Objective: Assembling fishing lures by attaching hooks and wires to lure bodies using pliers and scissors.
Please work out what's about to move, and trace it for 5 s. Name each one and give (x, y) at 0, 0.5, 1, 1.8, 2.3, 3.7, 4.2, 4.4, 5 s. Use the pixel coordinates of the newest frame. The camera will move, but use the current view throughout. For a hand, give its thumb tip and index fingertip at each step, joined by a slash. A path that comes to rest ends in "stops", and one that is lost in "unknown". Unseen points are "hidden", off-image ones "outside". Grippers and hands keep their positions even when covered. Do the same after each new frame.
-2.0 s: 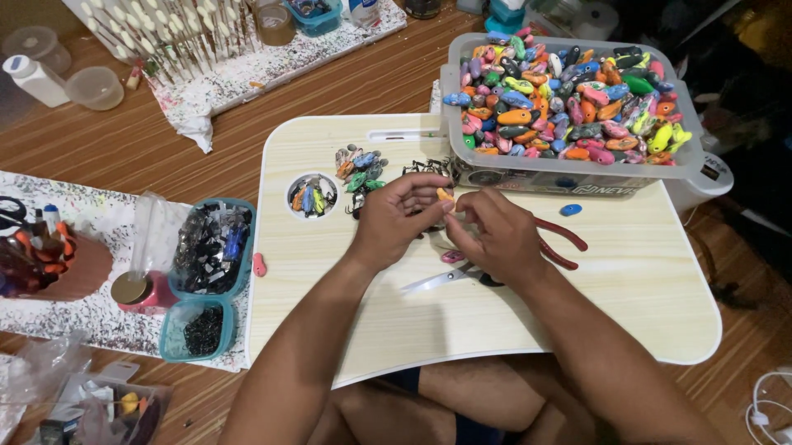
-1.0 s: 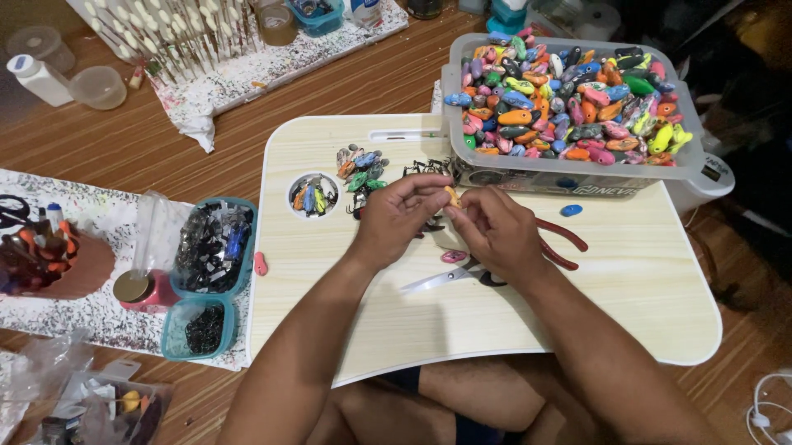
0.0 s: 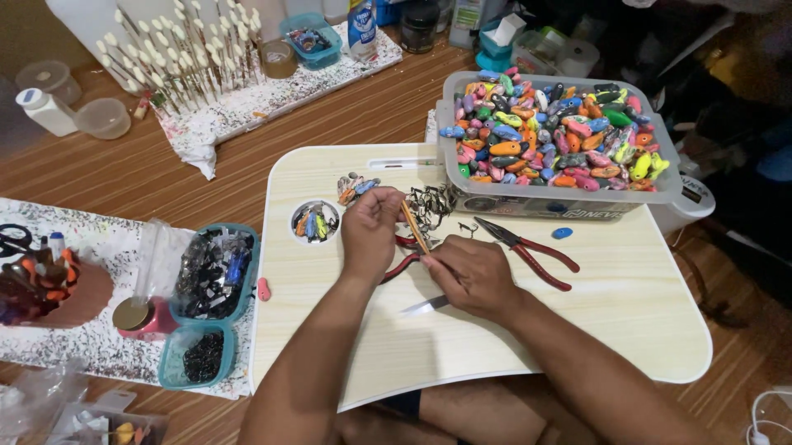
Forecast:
orange lure body: (412, 224) (445, 222) (422, 206) (419, 207) (419, 208) (424, 200) (418, 207) stops
pale pink lure body: hidden hidden hidden hidden (513, 90) (489, 163) hidden hidden hidden
left hand: (396, 197)/(405, 198) (452, 228)/(444, 210) (426, 203)/(418, 192) (420, 204)/(413, 193) (420, 205)/(414, 194) (432, 211)/(420, 194) stops
right hand: (427, 257)/(432, 268) (445, 242)/(456, 251) (467, 209)/(474, 208) (496, 113)/(487, 101) (511, 100)/(511, 85) (491, 164)/(503, 154) (485, 119)/(489, 107) (501, 101)/(504, 94) (537, 123)/(528, 121)

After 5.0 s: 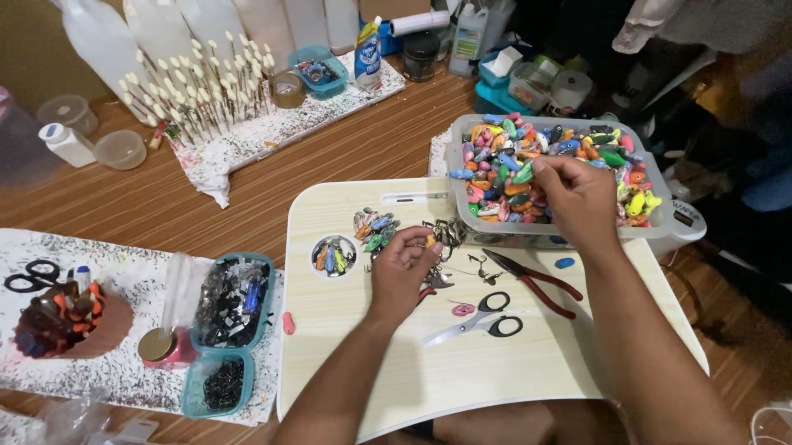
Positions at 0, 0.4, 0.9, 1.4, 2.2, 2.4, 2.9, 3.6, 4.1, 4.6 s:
orange lure body: (431, 241) (434, 237) (432, 235) (433, 236) (426, 234) (379, 224) (352, 216) (364, 218) (371, 230) (377, 242)
green lure body: (525, 173) (560, 175) hidden hidden hidden hidden hidden hidden hidden hidden
left hand: (442, 248)/(432, 233) (441, 248)/(432, 230) (440, 242)/(432, 226) (442, 244)/(432, 229) (431, 240)/(423, 227) (380, 221)/(374, 212) (359, 219)/(350, 209) (371, 224)/(362, 212) (377, 226)/(378, 216) (387, 246)/(370, 210)
right hand: (539, 168)/(531, 166) (566, 184)/(579, 168) (552, 184)/(559, 179) (519, 181)/(517, 164) (543, 179)/(546, 176) (529, 194)/(530, 193) (398, 221)/(393, 211) (476, 202)/(466, 193) (468, 227)/(478, 219) (456, 192)/(459, 175)

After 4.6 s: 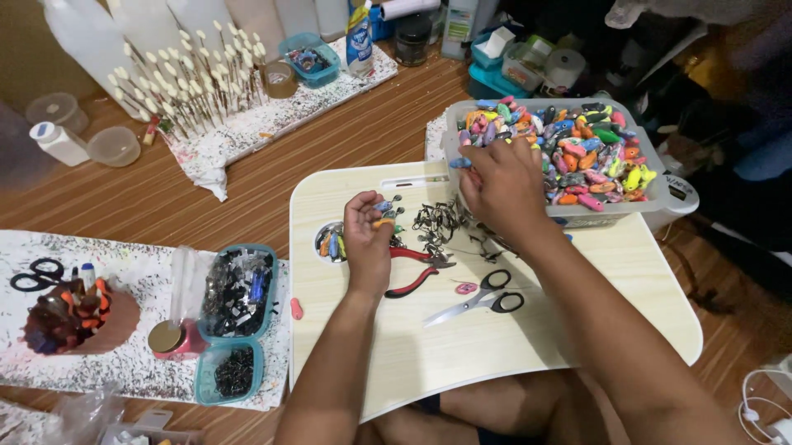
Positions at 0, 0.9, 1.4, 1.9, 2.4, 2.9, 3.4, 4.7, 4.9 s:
orange lure body: (384, 224) (400, 216) (415, 228) (419, 235) (418, 237) (432, 249) (430, 252) (411, 225) (420, 224)
dark gray lure body: hidden (503, 131) (497, 152) (518, 175) (537, 170) (444, 222) (443, 225) (448, 210) (442, 211)
left hand: (393, 227)/(375, 193) (393, 205)/(384, 199) (408, 213)/(399, 207) (417, 217)/(411, 211) (416, 217)/(413, 212) (433, 230)/(435, 217) (436, 231)/(436, 219) (424, 225)/(404, 216) (423, 218)/(409, 211)
right hand: (460, 171)/(462, 154) (510, 145)/(512, 134) (507, 161)/(516, 143) (514, 176)/(520, 173) (536, 177)/(547, 167) (447, 231)/(452, 228) (446, 240)/(455, 214) (451, 219)/(450, 211) (447, 223)/(447, 212)

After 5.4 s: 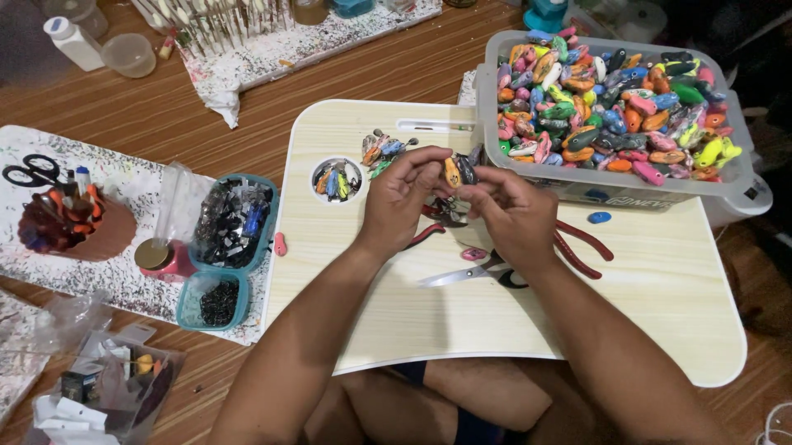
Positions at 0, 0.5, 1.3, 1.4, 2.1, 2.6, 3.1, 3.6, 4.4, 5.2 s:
orange lure body: (452, 173) (440, 157) (414, 151) (440, 168) (440, 159) (421, 149) stops
black-handled silver scissors: (475, 272) (475, 272) (475, 272) (485, 276) (533, 190) (457, 199) (448, 198) (450, 201) (452, 201) (458, 202)
dark gray lure body: (465, 169) (541, 126) (552, 136) (552, 136) hidden hidden hidden hidden hidden hidden
left hand: (434, 167)/(446, 152) (445, 175)/(437, 146) (420, 160)/(411, 147) (446, 179)/(438, 163) (426, 154)/(439, 132) (404, 144)/(418, 121) stops
right hand: (465, 190)/(474, 170) (539, 134)/(552, 115) (529, 261)/(522, 245) (538, 274)/(529, 249) (519, 242)/(520, 244) (480, 252)/(485, 270) (475, 249)/(476, 267) (473, 251)/(477, 266) (476, 252)/(486, 267) (481, 249)/(490, 265)

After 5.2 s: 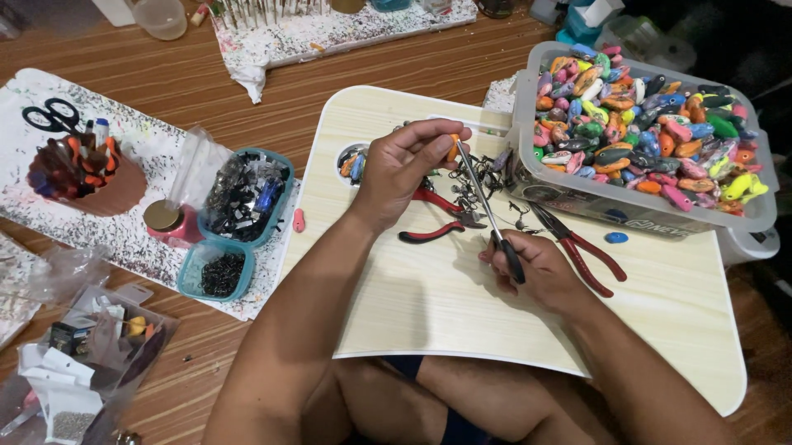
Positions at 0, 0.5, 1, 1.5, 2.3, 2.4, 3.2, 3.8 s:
orange lure body: (453, 147) (441, 137) (449, 144) (460, 161) (480, 183) (480, 184) (477, 191) (477, 192)
black-handled silver scissors: (485, 203) (491, 203) (485, 202) (504, 201) (501, 204) stops
left hand: (446, 139)/(457, 122) (431, 131)/(440, 106) (440, 139)/(453, 120) (457, 154)/(462, 138) (476, 182)/(478, 161) stops
right hand: (498, 254)/(503, 271) (514, 256)/(505, 273) (509, 256)/(500, 274) (500, 251)/(532, 251) (504, 242)/(537, 236) (505, 242)/(538, 237) (498, 245)/(534, 245) (503, 243)/(535, 255)

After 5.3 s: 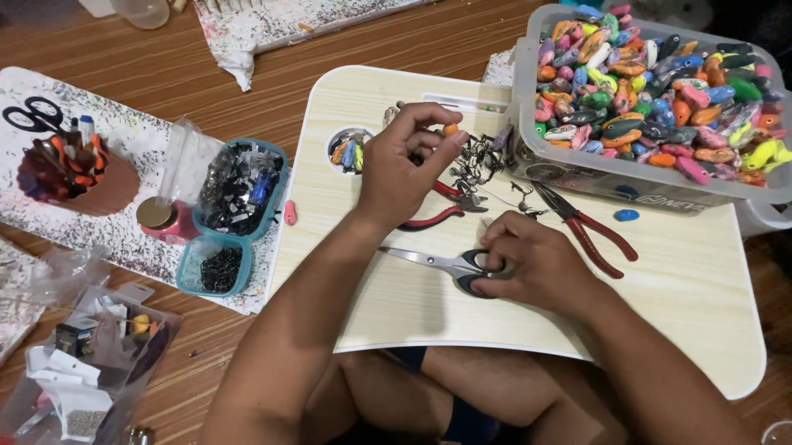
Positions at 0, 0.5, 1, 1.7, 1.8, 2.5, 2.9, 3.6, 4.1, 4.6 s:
orange lure body: (450, 130) (465, 147) (471, 147) (449, 120) (453, 126) (487, 153) (479, 142) (502, 164) (501, 166) (506, 169)
thin metal wire: (497, 198) (497, 198) (497, 198) (513, 170) (530, 163) (527, 174) (509, 172) (512, 180) stops
left hand: (463, 137)/(452, 121) (473, 150)/(481, 126) (480, 155)/(481, 137) (456, 126)/(455, 108) (451, 120)/(452, 101) (470, 142)/(490, 126) (459, 134)/(477, 116) (481, 154)/(502, 142) (482, 156)/(504, 145) (485, 160)/(505, 149)
right hand: (473, 286)/(496, 271) (514, 258)/(514, 241) (531, 211)/(529, 189) (531, 175)/(524, 157) (554, 161)/(552, 144) (530, 184)/(536, 162) (517, 190)/(519, 173) stops

